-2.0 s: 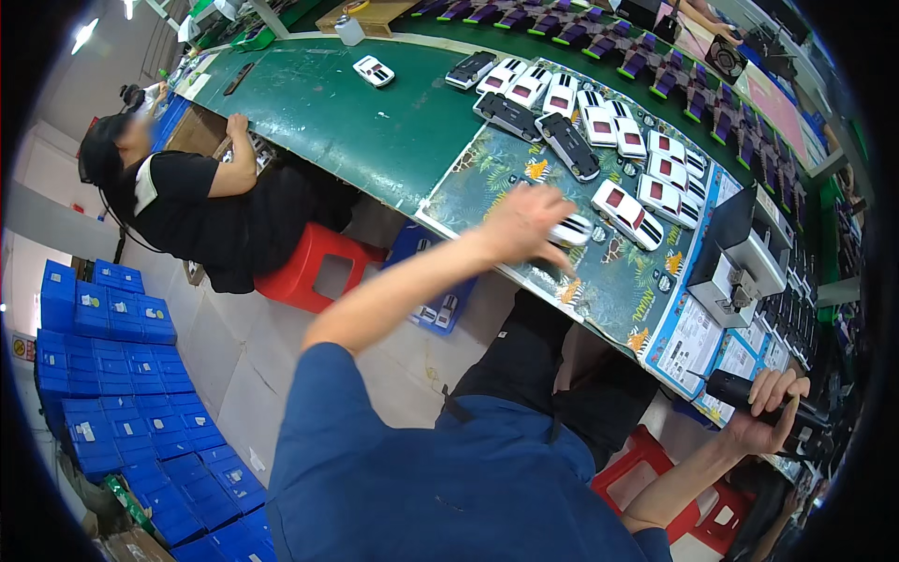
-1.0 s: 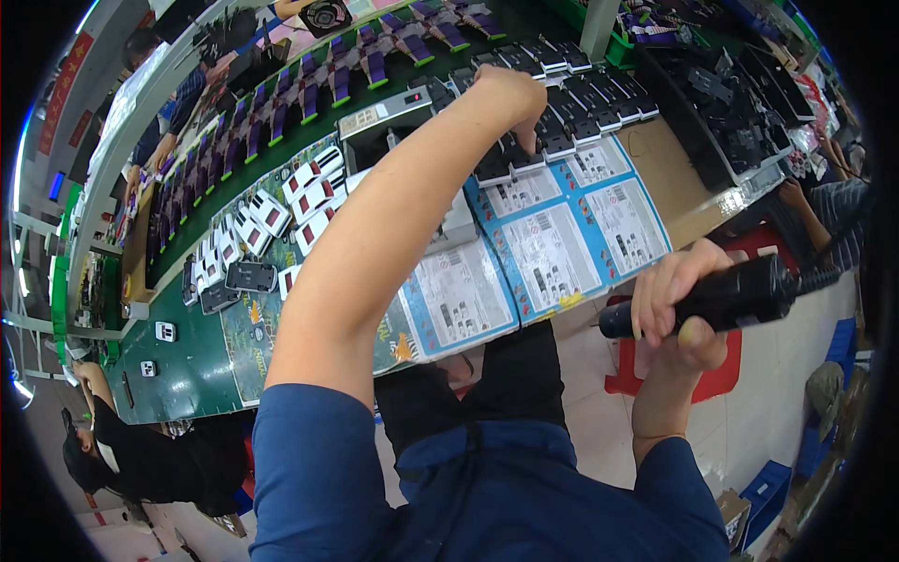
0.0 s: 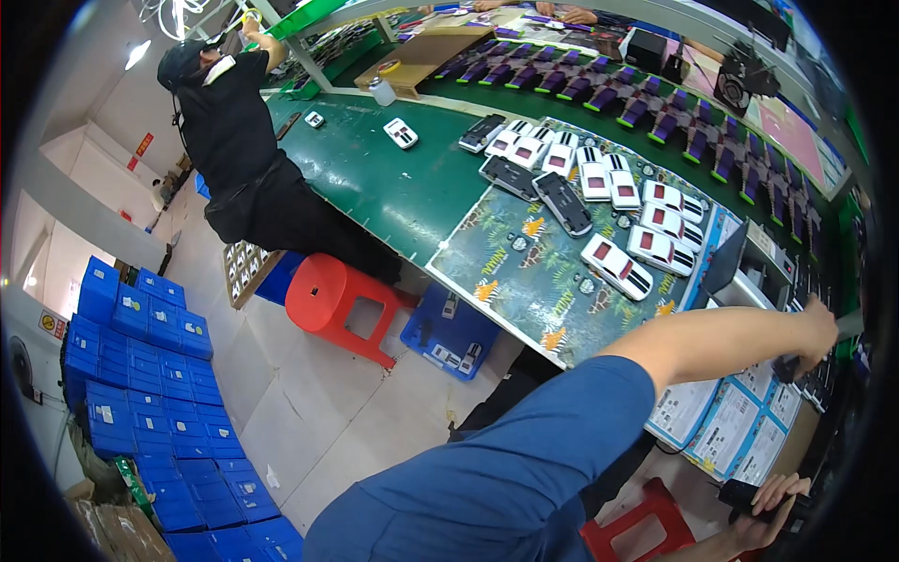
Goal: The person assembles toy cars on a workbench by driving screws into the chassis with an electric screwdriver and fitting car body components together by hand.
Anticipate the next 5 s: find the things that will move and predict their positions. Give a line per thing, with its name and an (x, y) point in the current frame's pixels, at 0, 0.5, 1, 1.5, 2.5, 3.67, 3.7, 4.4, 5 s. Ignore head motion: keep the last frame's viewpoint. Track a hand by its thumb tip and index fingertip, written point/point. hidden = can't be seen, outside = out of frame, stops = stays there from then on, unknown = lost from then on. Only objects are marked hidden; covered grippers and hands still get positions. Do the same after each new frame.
black electric screwdriver: (759, 502) (803, 378) (790, 333) (727, 379) (719, 373) (776, 330) (772, 334) (710, 402) (709, 404)
white toy car with black chassis: (789, 365) (576, 292) (602, 360) (611, 371) (608, 379) (610, 352) (611, 353) (617, 354) (619, 354)
left hand: (794, 378)/(813, 345) (561, 258)/(583, 260) (613, 328)/(621, 328) (629, 361)/(637, 346) (622, 364)/(630, 352) (608, 365)/(623, 324) (608, 364)/(622, 324) (623, 360)/(632, 332) (625, 355)/(634, 335)
right hand: (791, 498)/(788, 494) (823, 347)/(821, 341) (780, 297)/(781, 308) (725, 356)/(729, 341) (667, 344)/(681, 344) (769, 283)/(768, 304) (768, 282)/(767, 304) (684, 378)/(686, 382) (662, 384)/(676, 390)

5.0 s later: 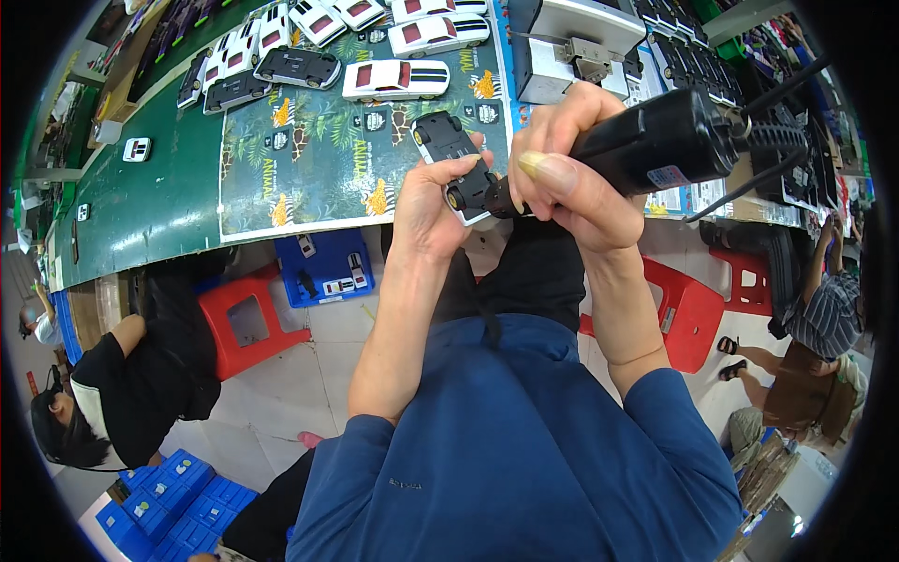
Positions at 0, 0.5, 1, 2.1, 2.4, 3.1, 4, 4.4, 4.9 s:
black electric screwdriver: (625, 152) (672, 211) (731, 196) (779, 241) (765, 235) (695, 55) (645, 95) (612, 94) (619, 101)
white toy car with black chassis: (457, 167) (462, 119) (177, 176) hidden hidden (102, 206) stops
white toy car with black chassis: hidden hidden hidden (683, 81) (749, 75) (480, 147) (475, 163) (473, 161) (486, 164)
left hand: (470, 163)/(467, 137) (491, 156)/(446, 102) (275, 193)/(225, 143) (679, 78)/(650, 48) (721, 89)/(706, 68) (480, 151)/(477, 141) (506, 155)/(502, 141) (510, 163)/(505, 149) (511, 167)/(506, 150)
right hand: (528, 165)/(558, 161) (686, 217)/(684, 184) (758, 187)/(748, 162) (793, 257)/(779, 219) (775, 238)/(764, 209) (660, 8)/(666, 15) (618, 52)/(613, 42) (531, 72)/(555, 76) (519, 87)/(539, 90)

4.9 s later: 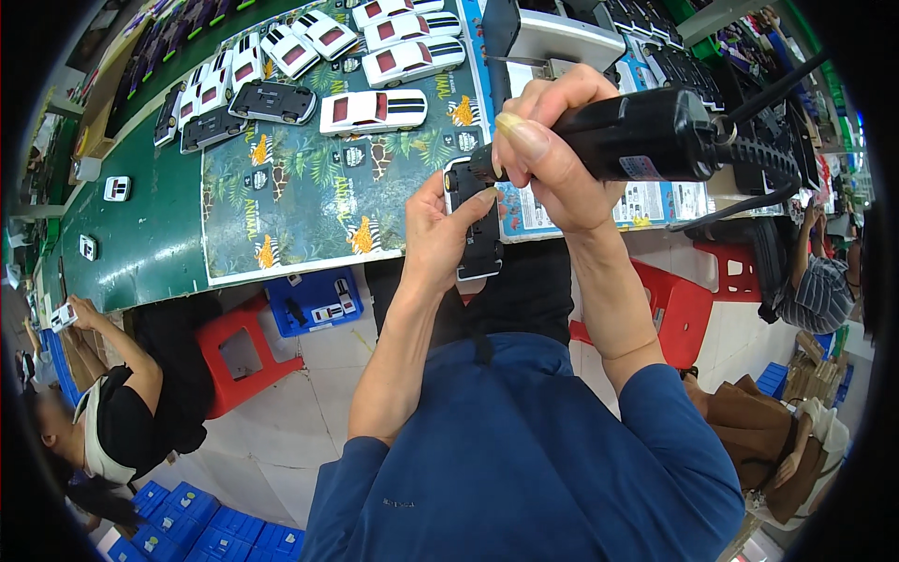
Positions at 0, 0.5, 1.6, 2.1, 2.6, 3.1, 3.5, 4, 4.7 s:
black electric screwdriver: (604, 140) (726, 100) (636, 186) (611, 179) (615, 202) (692, 209) (708, 191) (786, 237) (787, 236)
white toy car with black chassis: (473, 221) (478, 208) (455, 196) (453, 193) (450, 193) (282, 195) (100, 211) stops
left hand: (493, 197)/(487, 179) (476, 204)/(457, 158) (465, 195)/(449, 148) (464, 189)/(458, 156) (465, 179)/(465, 151) (333, 223)/(302, 161) (387, 216)/(350, 166) (647, 102)/(649, 85) (689, 88)/(675, 68)
right hand: (502, 132)/(522, 132) (705, 48)/(697, 49) (588, 167)/(587, 165) (518, 195)/(544, 184) (538, 212)/(567, 200) (721, 194)/(710, 178) (734, 176)/(722, 156) (780, 250)/(775, 218) (784, 251)/(777, 219)

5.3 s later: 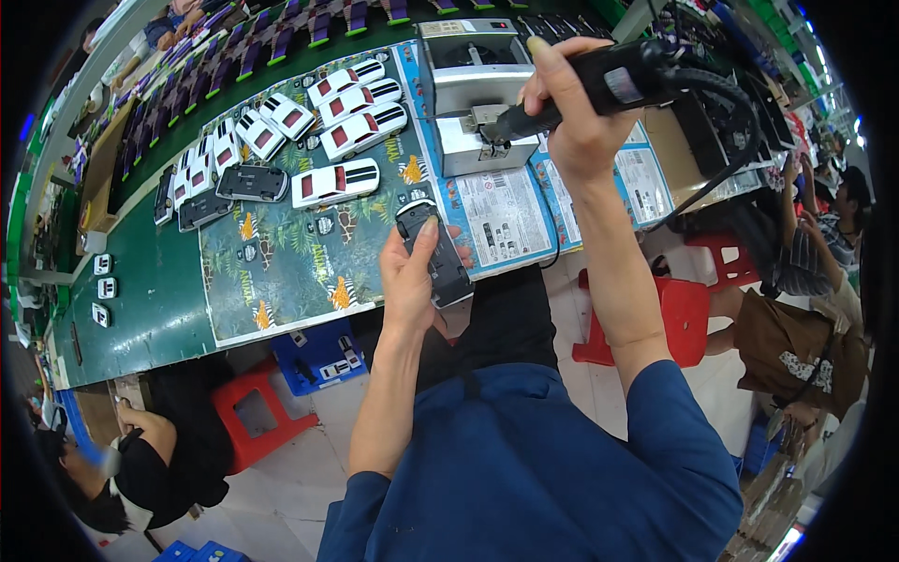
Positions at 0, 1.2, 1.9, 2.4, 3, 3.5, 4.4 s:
black electric screwdriver: (587, 91) (546, 170) (606, 46) (617, 66) stops
white toy car with black chassis: (434, 256) (446, 258) (439, 260) (438, 264) (445, 268) (444, 265) (417, 275)
left hand: (432, 223)/(436, 221) (444, 232)/(447, 219) (441, 240)/(441, 219) (439, 243)/(439, 223) (455, 244)/(444, 215) (450, 239)/(443, 210) (409, 243)/(413, 230)
right hand: (539, 55)/(550, 56) (527, 136)/(528, 125) (651, 8)/(637, 11) (609, 46)/(619, 31) (437, 216)/(442, 209) (433, 211)/(447, 209) (584, 239)/(587, 237)

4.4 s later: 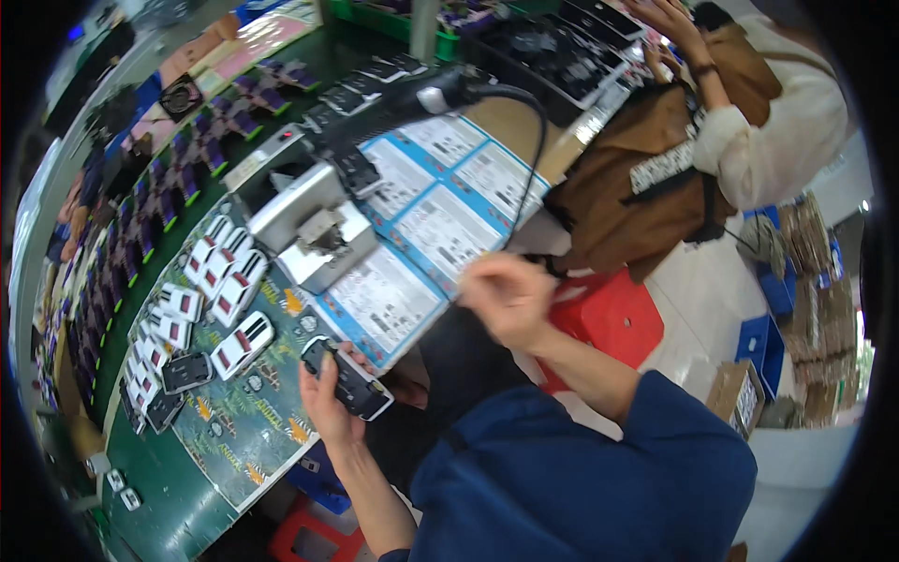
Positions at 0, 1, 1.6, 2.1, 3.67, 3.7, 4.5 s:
black electric screwdriver: (393, 108) (393, 108) (394, 113) (417, 91) (296, 260) (297, 260) (227, 367)
white toy car with black chassis: (348, 379) (288, 409) (297, 416) (310, 413) (250, 385) (250, 385) (280, 388)
left hand: (327, 358)/(327, 343) (318, 335)/(321, 319) (322, 339)/(325, 331) (326, 323)/(326, 309) (330, 308)/(321, 291) (330, 309)/(321, 291) (354, 319)/(348, 302)
right hand: (465, 281)/(467, 276) (379, 360)/(392, 368) (396, 130)/(409, 88) (451, 52)/(430, 46) (440, 106)/(335, 160) (438, 105)/(335, 160) (332, 293)/(306, 274)

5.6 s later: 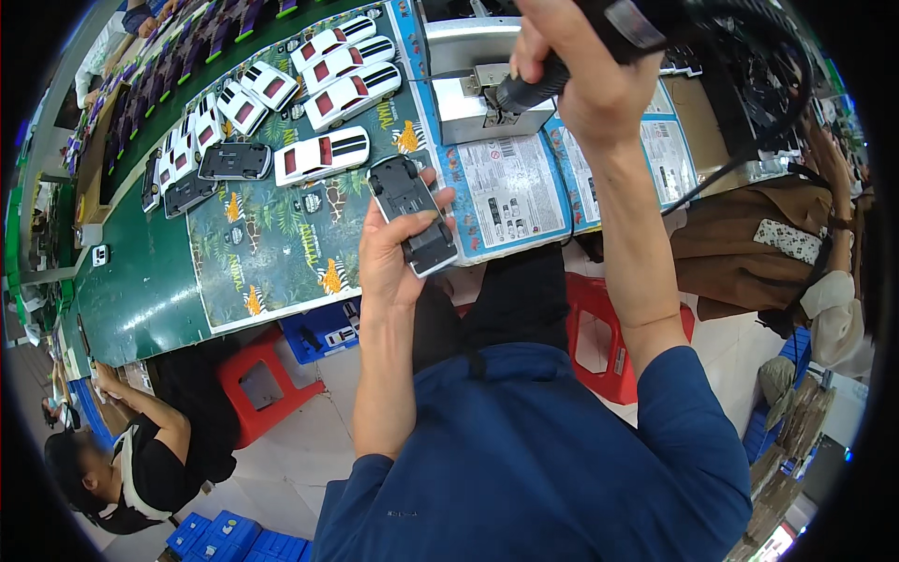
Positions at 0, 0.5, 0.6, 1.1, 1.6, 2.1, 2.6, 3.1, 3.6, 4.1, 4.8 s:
black electric screwdriver: (590, 45) (583, 151) (569, 159) (545, 183) (528, 243) (598, 158) (679, 202) (781, 232) (780, 231) (784, 227) (719, 80)
white toy car with black chassis: (413, 215) (399, 192) (396, 193) (396, 193) (346, 217) (221, 267) (130, 301) stops
white toy car with black chassis: hidden hidden hidden hidden hidden hidden hidden hidden hidden (642, 75) (419, 228)
left hand: (427, 220)/(409, 172) (419, 193)/(398, 143) (417, 194)/(395, 144) (417, 195)/(402, 143) (407, 212)/(399, 166) (257, 286)/(218, 231) (418, 252)/(382, 218) (629, 47)/(617, 34) (601, 31)/(577, 9) (649, 71)/(611, 25) (405, 190)/(421, 188)
right hand: outside/(527, 8) (703, 64)/(583, 92) (696, 70)/(557, 104) (641, 144)/(543, 136) (631, 350)/(544, 262) (705, 143)/(656, 117) (759, 225)/(721, 176) (804, 287)/(776, 227) (783, 309)/(765, 241) (794, 288)/(765, 233) (722, 43)/(679, 29)

